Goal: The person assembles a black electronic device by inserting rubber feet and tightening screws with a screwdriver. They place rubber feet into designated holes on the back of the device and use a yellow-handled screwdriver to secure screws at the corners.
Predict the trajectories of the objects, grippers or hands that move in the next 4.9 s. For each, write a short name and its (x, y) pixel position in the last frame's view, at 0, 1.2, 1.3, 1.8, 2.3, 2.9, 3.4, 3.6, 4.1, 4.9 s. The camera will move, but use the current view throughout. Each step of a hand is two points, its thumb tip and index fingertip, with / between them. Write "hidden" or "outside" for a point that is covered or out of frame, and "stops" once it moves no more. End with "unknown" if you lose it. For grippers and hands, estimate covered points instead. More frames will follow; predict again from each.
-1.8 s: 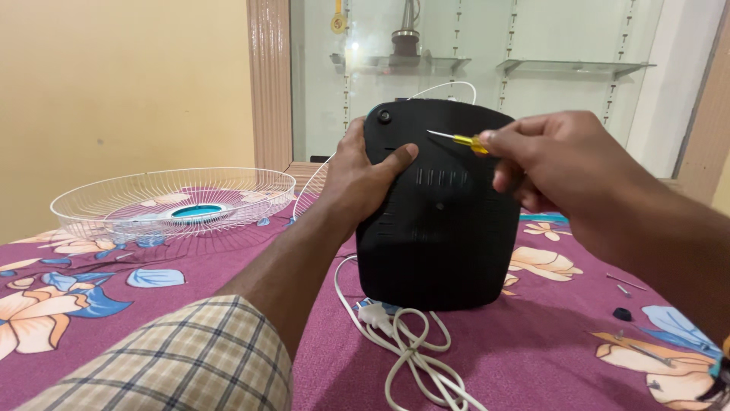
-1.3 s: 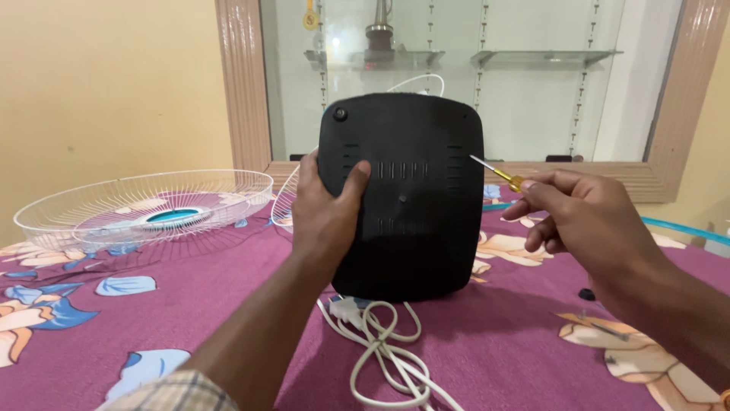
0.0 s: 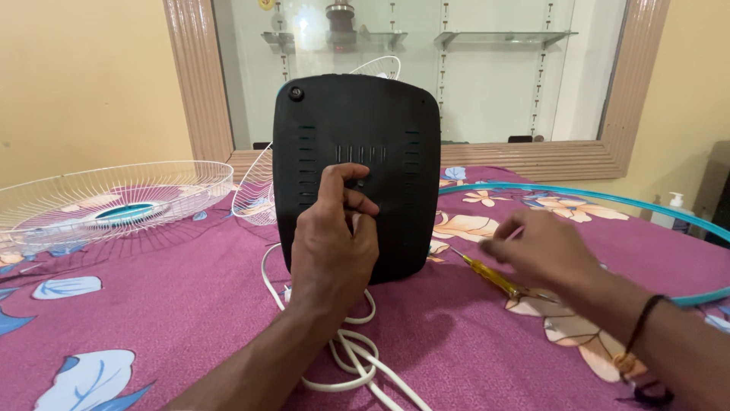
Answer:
black fan base: (358, 180) (342, 179) stops
black rubber foot: hidden (529, 257) (528, 258) (501, 235) (505, 232) (522, 191) (494, 225) (495, 209) (472, 188) (481, 192)
small metal screw: hidden (593, 278) (593, 278) (593, 278) (591, 281) (575, 253) (557, 213) (536, 182) (508, 181) (487, 193)
left hand: (358, 214)/(359, 173) (524, 260)/(525, 234) (522, 262)/(523, 241) (502, 246)/(497, 232) (506, 241)/(502, 227) (525, 199)/(518, 190) (501, 231)/(494, 222) (502, 212)/(491, 203) (479, 194)/(468, 179) (485, 195)/(477, 183)
right hand: (483, 248)/(500, 251) (607, 226)/(602, 228) (610, 236)/(608, 238) (593, 265)/(599, 267) (590, 284)/(594, 286) (576, 243)/(582, 252) (565, 218)/(560, 218) (548, 184)/(541, 186) (515, 184)/(510, 183) (497, 196)/(498, 193)

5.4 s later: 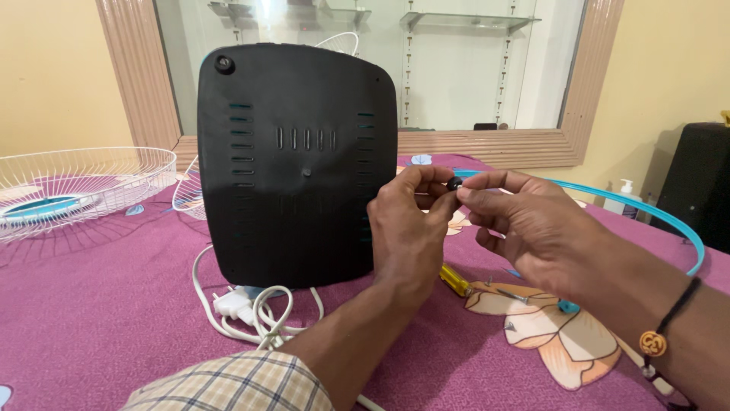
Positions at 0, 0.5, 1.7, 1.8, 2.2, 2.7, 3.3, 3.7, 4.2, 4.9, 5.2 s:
black rubber foot: (454, 184) (460, 188) (468, 198) (469, 201) (469, 206) (467, 208) (465, 202) (468, 198) (470, 205) (474, 211) (474, 212)
small metal screw: (459, 187) (462, 189) (473, 198) (474, 201) (474, 207) (472, 212) (469, 206) (469, 199) (473, 209) (475, 217) (478, 210)
left hand: (455, 193)/(450, 178) (461, 197)/(456, 181) (467, 204)/(467, 207) (467, 206)/(467, 211) (463, 211)/(459, 212) (464, 214)/(456, 208) (459, 210)/(455, 207) (459, 202)/(463, 191) (462, 200)/(472, 199) (469, 205)/(477, 208) (464, 205)/(474, 207)
right hand: (468, 192)/(473, 187) (471, 188)/(468, 186) (481, 195)/(478, 196) (478, 198)/(473, 200) (481, 205)/(475, 210) (479, 214)/(466, 222) (480, 208)/(475, 208) (474, 203)/(476, 201) (475, 211)/(470, 203) (472, 218)/(476, 218) (482, 206)/(482, 216)

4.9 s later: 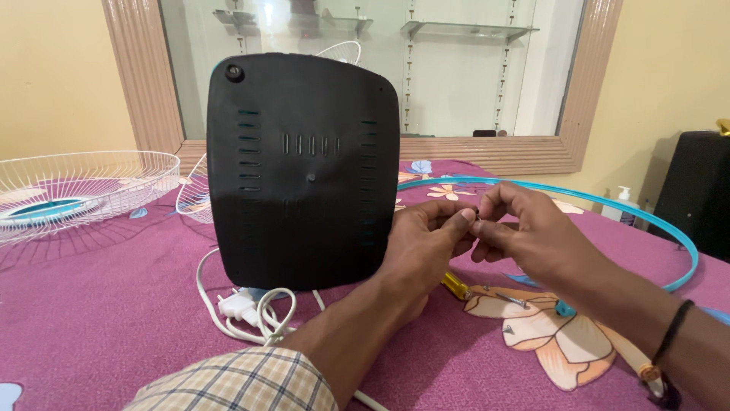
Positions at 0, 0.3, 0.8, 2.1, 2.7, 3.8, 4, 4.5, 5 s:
black rubber foot: (474, 217) (474, 217) (455, 220) (465, 210) (470, 205) (483, 205) (477, 208) (496, 163) (489, 168)
small metal screw: (476, 223) (479, 216) (489, 274) (489, 281) stops
small metal screw: (487, 285) (487, 285) (487, 285) (482, 198) (476, 201) (483, 204) (476, 207) hidden hidden
left hand: (469, 211)/(478, 214) (465, 211)/(474, 213) (453, 220)/(460, 209) (458, 211)/(464, 205) (464, 206)/(467, 198) (473, 210)/(484, 204) (468, 210)/(477, 204) (479, 153)/(491, 154) (481, 160)/(483, 171)
right hand: (473, 224)/(477, 224) (483, 212)/(482, 221) (494, 273)/(496, 277) (493, 199)/(491, 200) (485, 205)/(482, 197) (483, 212)/(487, 207) (487, 210)/(482, 207) (507, 168)/(499, 161) (498, 170)/(488, 161)

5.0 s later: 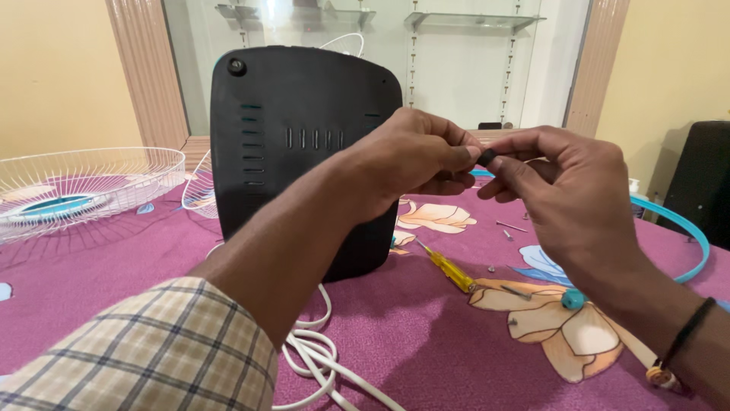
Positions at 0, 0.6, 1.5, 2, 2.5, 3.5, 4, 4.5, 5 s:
black fan base: (306, 166) (306, 166) (288, 176) (281, 170) (293, 177) (296, 170) (298, 170) (297, 170) (287, 168)
black rubber foot: (486, 158) (480, 150) (386, 113) (352, 96) (356, 104) (356, 67) (356, 66) (354, 65) (351, 62)
left hand: (478, 150)/(480, 160) (374, 46)/(370, 46) (355, 100)/(327, 54) (328, 112)/(300, 31) (242, 125)/(250, 135) (258, 156)/(271, 171) (262, 159)/(273, 173) (262, 161)/(274, 168) (294, 78)/outside
right hand: (495, 159)/(485, 150) (487, 157)/(481, 158) (395, 117)/(396, 122) (362, 104)/(360, 104) (365, 112)/(363, 114) (369, 73)/(376, 70) (366, 68)/(379, 72) (364, 62)/(364, 78) (359, 63)/(359, 74)

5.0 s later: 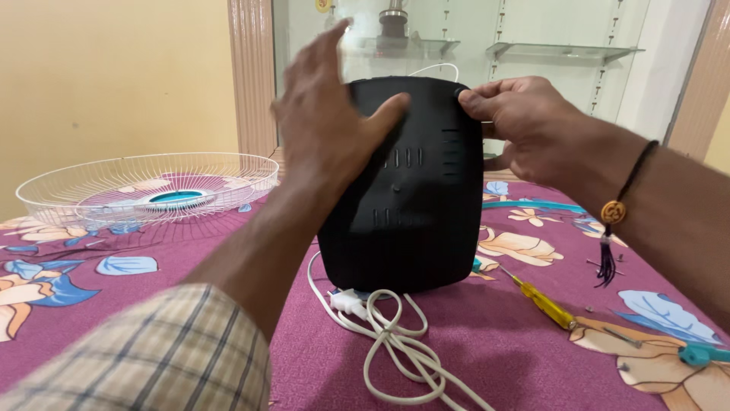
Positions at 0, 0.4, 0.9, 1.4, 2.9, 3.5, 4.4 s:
black fan base: (398, 186) (387, 186) (381, 189) stops
yellow-handled screwdriver: (543, 301) (543, 301) (543, 301) (559, 307) (518, 80) (509, 122) (500, 117)
black rubber foot: (461, 94) (442, 96) stops
left hand: (403, 106)/(337, 25) (437, 116)/(389, 85) (428, 111)/(375, 81) (427, 109)/(375, 78) (432, 94)/(375, 90) stops
right hand: (462, 94)/(459, 103) (464, 109)/(456, 123) (547, 213)/(541, 221) (519, 293)/(541, 301) (523, 77)/(507, 78) (497, 120)/(496, 101) (489, 103)/(485, 100)

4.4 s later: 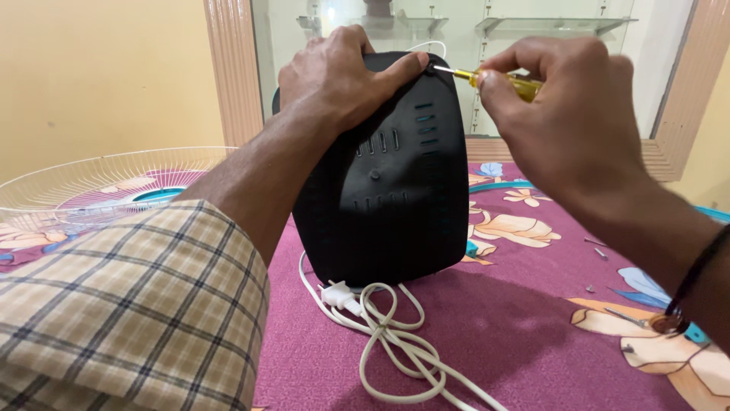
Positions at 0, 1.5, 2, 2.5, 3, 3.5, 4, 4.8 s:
yellow-handled screwdriver: (497, 81) (484, 92) (510, 96) (503, 80) (495, 82) (467, 76) (482, 89) (507, 81)
left hand: (425, 67)/(365, 64) (433, 90)/(375, 62) stops
right hand: (484, 71)/(480, 68) (477, 82)/(474, 93) (504, 82)/(499, 88) (492, 90)/(479, 57) (482, 92)/(470, 67) (475, 69)/(476, 76) (505, 85)/(516, 81) (501, 80)/(507, 61)

